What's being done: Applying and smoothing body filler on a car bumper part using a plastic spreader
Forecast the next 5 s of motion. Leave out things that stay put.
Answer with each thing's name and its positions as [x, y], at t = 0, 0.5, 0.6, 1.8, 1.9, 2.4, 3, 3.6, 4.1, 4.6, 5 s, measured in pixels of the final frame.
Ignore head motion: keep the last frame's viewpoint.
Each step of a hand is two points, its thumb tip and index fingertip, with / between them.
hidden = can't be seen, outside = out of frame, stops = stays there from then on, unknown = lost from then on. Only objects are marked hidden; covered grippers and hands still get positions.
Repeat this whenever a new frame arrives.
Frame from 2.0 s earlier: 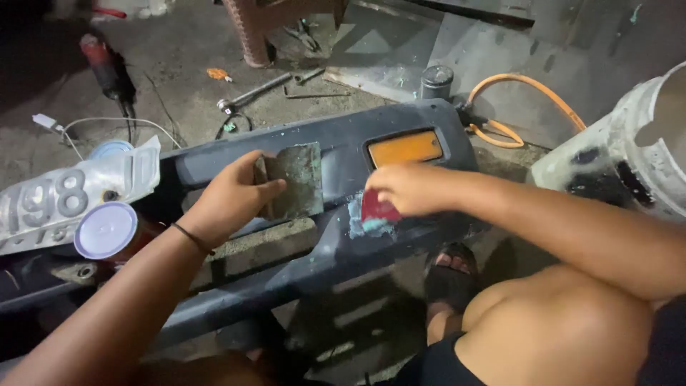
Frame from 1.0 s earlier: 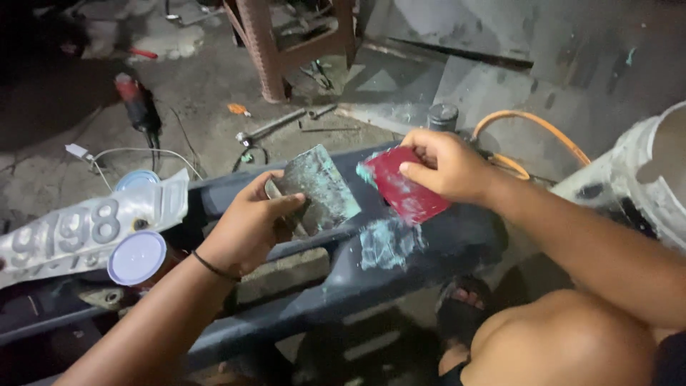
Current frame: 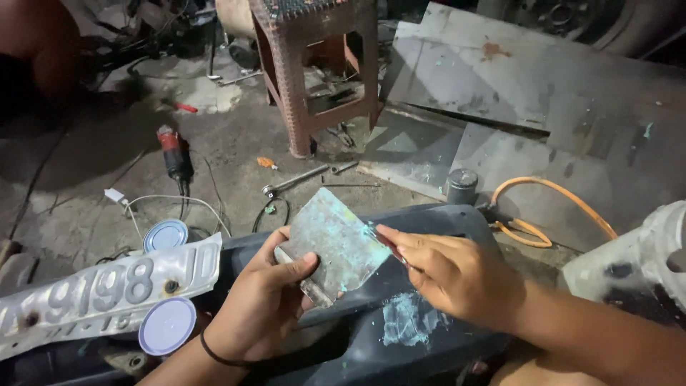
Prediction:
metal putty scraper blade: [333, 246] [335, 239] [337, 239] [355, 258] [356, 260] [350, 277] [344, 241] [340, 240] [348, 280] [345, 251] [337, 237]
red plastic spreader: [394, 248] [406, 247] [408, 247] [426, 243] [423, 246] [410, 272] [422, 231] [434, 225] [410, 278] [428, 243] [404, 248]
left hand: [315, 259]/[307, 242] [319, 254]/[309, 233] [319, 254]/[310, 231] [336, 263]/[341, 246] [341, 264]/[345, 247] [337, 274]/[342, 258] [327, 251]/[317, 227] [326, 246]/[324, 218] [339, 275]/[338, 255] [326, 255]/[315, 234] [318, 244]/[312, 224]
right hand: [407, 269]/[404, 255] [406, 259]/[405, 242] [407, 261]/[408, 246] [430, 226]/[414, 186] [428, 228]/[413, 188] [404, 252]/[381, 222] [434, 237]/[434, 220] [448, 210]/[436, 184] [400, 256]/[384, 229] [436, 221]/[425, 191] [409, 249]/[409, 248]

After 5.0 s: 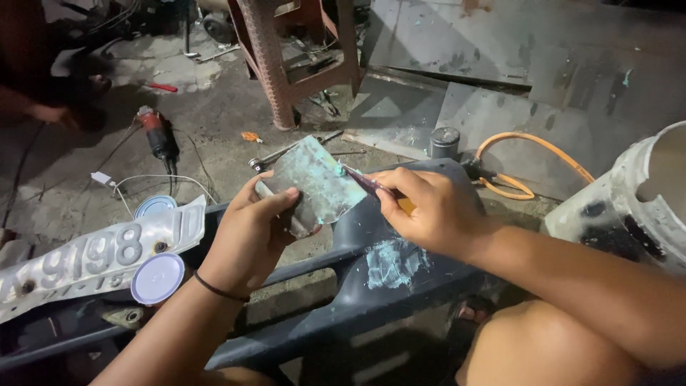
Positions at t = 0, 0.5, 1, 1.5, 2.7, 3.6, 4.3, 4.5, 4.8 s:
metal putty scraper blade: [313, 186] [329, 207] [321, 210] [314, 182] [322, 196] [338, 212] [322, 187] [311, 175] [321, 183]
red plastic spreader: [375, 188] [399, 181] [387, 219] [373, 189] [394, 183] [394, 185] [377, 186] [376, 179] [397, 173]
left hand: [294, 191]/[289, 177] [316, 208]/[314, 187] [315, 206]/[309, 191] [297, 190]/[288, 173] [306, 196]/[306, 183] [328, 209]/[326, 192] [306, 191]/[300, 174] [294, 183]/[291, 165] [309, 190]/[302, 168]
right hand: [381, 188]/[380, 187] [406, 160]/[387, 135] [378, 200]/[360, 182] [375, 194]/[380, 195] [403, 159]/[394, 147] [398, 164]/[378, 149] [382, 187]/[380, 177] [382, 186]/[382, 181] [412, 155]/[401, 142]

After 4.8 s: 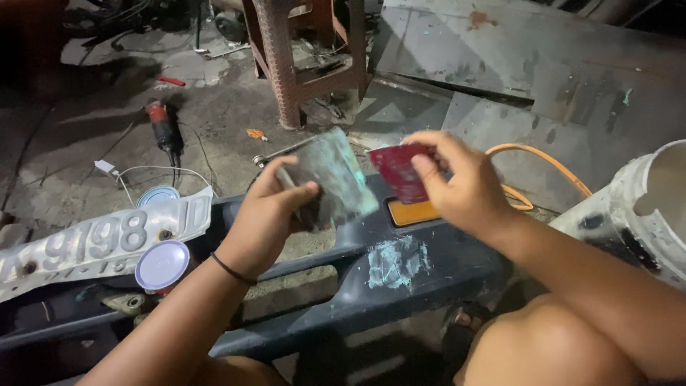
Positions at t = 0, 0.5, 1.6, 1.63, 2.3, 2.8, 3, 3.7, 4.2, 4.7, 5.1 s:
metal putty scraper blade: [329, 179] [342, 219] [351, 212] [353, 213] [337, 189] [350, 211] [352, 216] [356, 204] stops
red plastic spreader: [405, 173] [401, 216] [404, 185] [402, 187] [393, 189] [421, 186] [424, 197] [419, 193] [405, 204] [394, 204] [411, 198]
left hand: [318, 185]/[312, 163] [340, 211]/[335, 198] [341, 209]/[340, 193] [341, 209]/[340, 193] [322, 190]/[318, 172] [343, 211]/[340, 191] [344, 212]/[340, 194] [342, 205]/[343, 192] [343, 205]/[343, 193] [339, 201]/[338, 192] [344, 205]/[344, 191]
right hand: [421, 156]/[410, 142] [391, 195]/[375, 181] [409, 156]/[388, 144] [407, 161]/[389, 149] [407, 184]/[396, 178] [430, 157]/[415, 138] [425, 163]/[414, 142] [426, 180]/[412, 167] [418, 191]/[398, 192] [409, 196]/[390, 196] [424, 183]/[407, 173]

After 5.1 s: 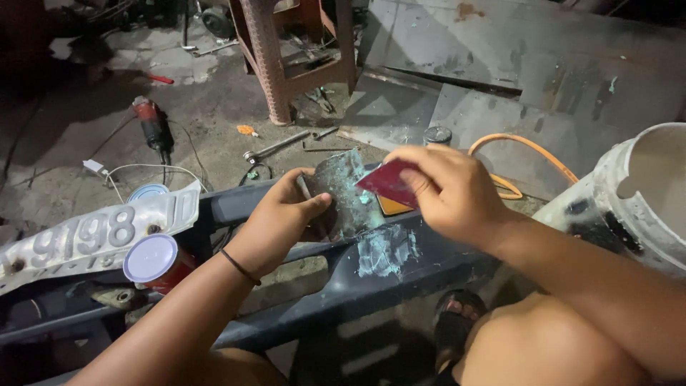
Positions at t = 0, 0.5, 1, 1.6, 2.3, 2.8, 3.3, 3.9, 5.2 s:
metal putty scraper blade: [342, 195] [349, 198] [348, 199] [344, 218] [333, 218] [309, 201] [317, 214] [321, 198] [327, 198]
red plastic spreader: [393, 183] [409, 194] [414, 183] [398, 204] [387, 217] [386, 240] [384, 252] [399, 245] [383, 240]
left hand: [330, 193]/[330, 180] [332, 198]/[334, 188] [331, 201]/[333, 187] [333, 206]/[340, 205] [325, 205]/[327, 209] [307, 196]/[308, 186] [302, 208]/[308, 198] [310, 192]/[312, 188] [319, 190]/[323, 185]
right hand: [406, 168]/[390, 158] [409, 165]/[398, 147] [415, 154]/[409, 136] [387, 181]/[375, 165] [376, 203]/[359, 198] [392, 239]/[378, 232] [393, 268]/[383, 261] [412, 247]/[400, 244] [396, 239]/[383, 240]

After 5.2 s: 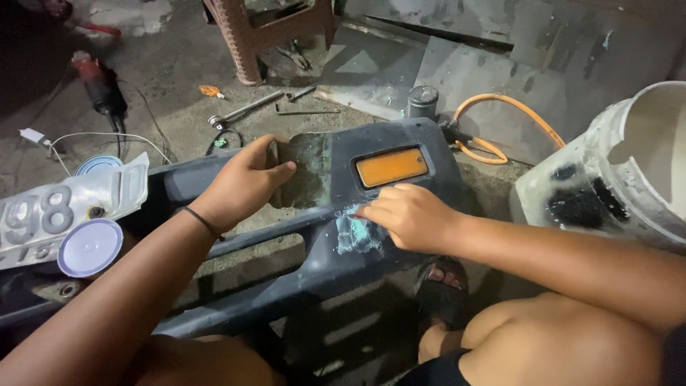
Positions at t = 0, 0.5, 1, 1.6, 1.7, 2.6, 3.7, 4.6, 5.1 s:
metal putty scraper blade: [300, 170] [305, 172] [305, 173] [305, 171] [307, 173] [303, 170] [306, 166] [304, 186] [300, 196]
red plastic spreader: [364, 216] [367, 224] [394, 227] [361, 216] [359, 215] [379, 224] [379, 212] [372, 208] [384, 220]
left hand: [290, 163]/[295, 156] [288, 164]/[293, 154] [294, 165]/[299, 157] [291, 167]/[296, 153] [288, 164]/[295, 155] [287, 163]/[293, 153] [295, 158]/[300, 153] [299, 177]/[300, 173] [295, 186]/[291, 186]
right hand: [378, 214]/[364, 215] [368, 229]/[359, 223] [379, 252]/[369, 240] [370, 215]/[368, 218] [365, 214]/[368, 218] [367, 238]/[363, 234] [375, 241]/[356, 231] [383, 205]/[363, 208] [374, 237]/[361, 231]

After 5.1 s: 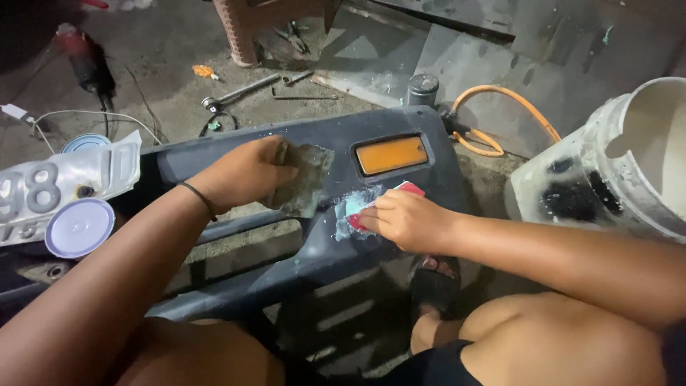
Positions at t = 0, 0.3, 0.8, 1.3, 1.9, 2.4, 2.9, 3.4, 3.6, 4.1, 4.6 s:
metal putty scraper blade: [300, 180] [299, 178] [315, 132] [301, 111] [299, 105] [292, 96] [312, 177] [314, 189] [315, 186] [318, 153] [304, 137]
red plastic spreader: [384, 207] [392, 217] [409, 141] [360, 108] [352, 96] [356, 106] [385, 142] [377, 176] [380, 178] [387, 148] [391, 120]
left hand: [295, 169]/[290, 169] [296, 169]/[293, 152] [310, 137]/[303, 119] [288, 117]/[289, 105] [285, 111]/[282, 104] [275, 105]/[275, 93] [301, 174]/[302, 164] [301, 177]/[304, 170] [304, 177]/[307, 171] [303, 151]/[302, 136] [287, 137]/[281, 118]
right hand: [373, 224]/[360, 218] [376, 241]/[369, 232] [412, 132]/[414, 108] [375, 129]/[350, 106] [370, 113]/[346, 93] [365, 127]/[347, 110] [381, 114]/[370, 90] [364, 156]/[349, 140] [366, 156]/[352, 144] [391, 153]/[380, 143] [404, 130]/[395, 117]

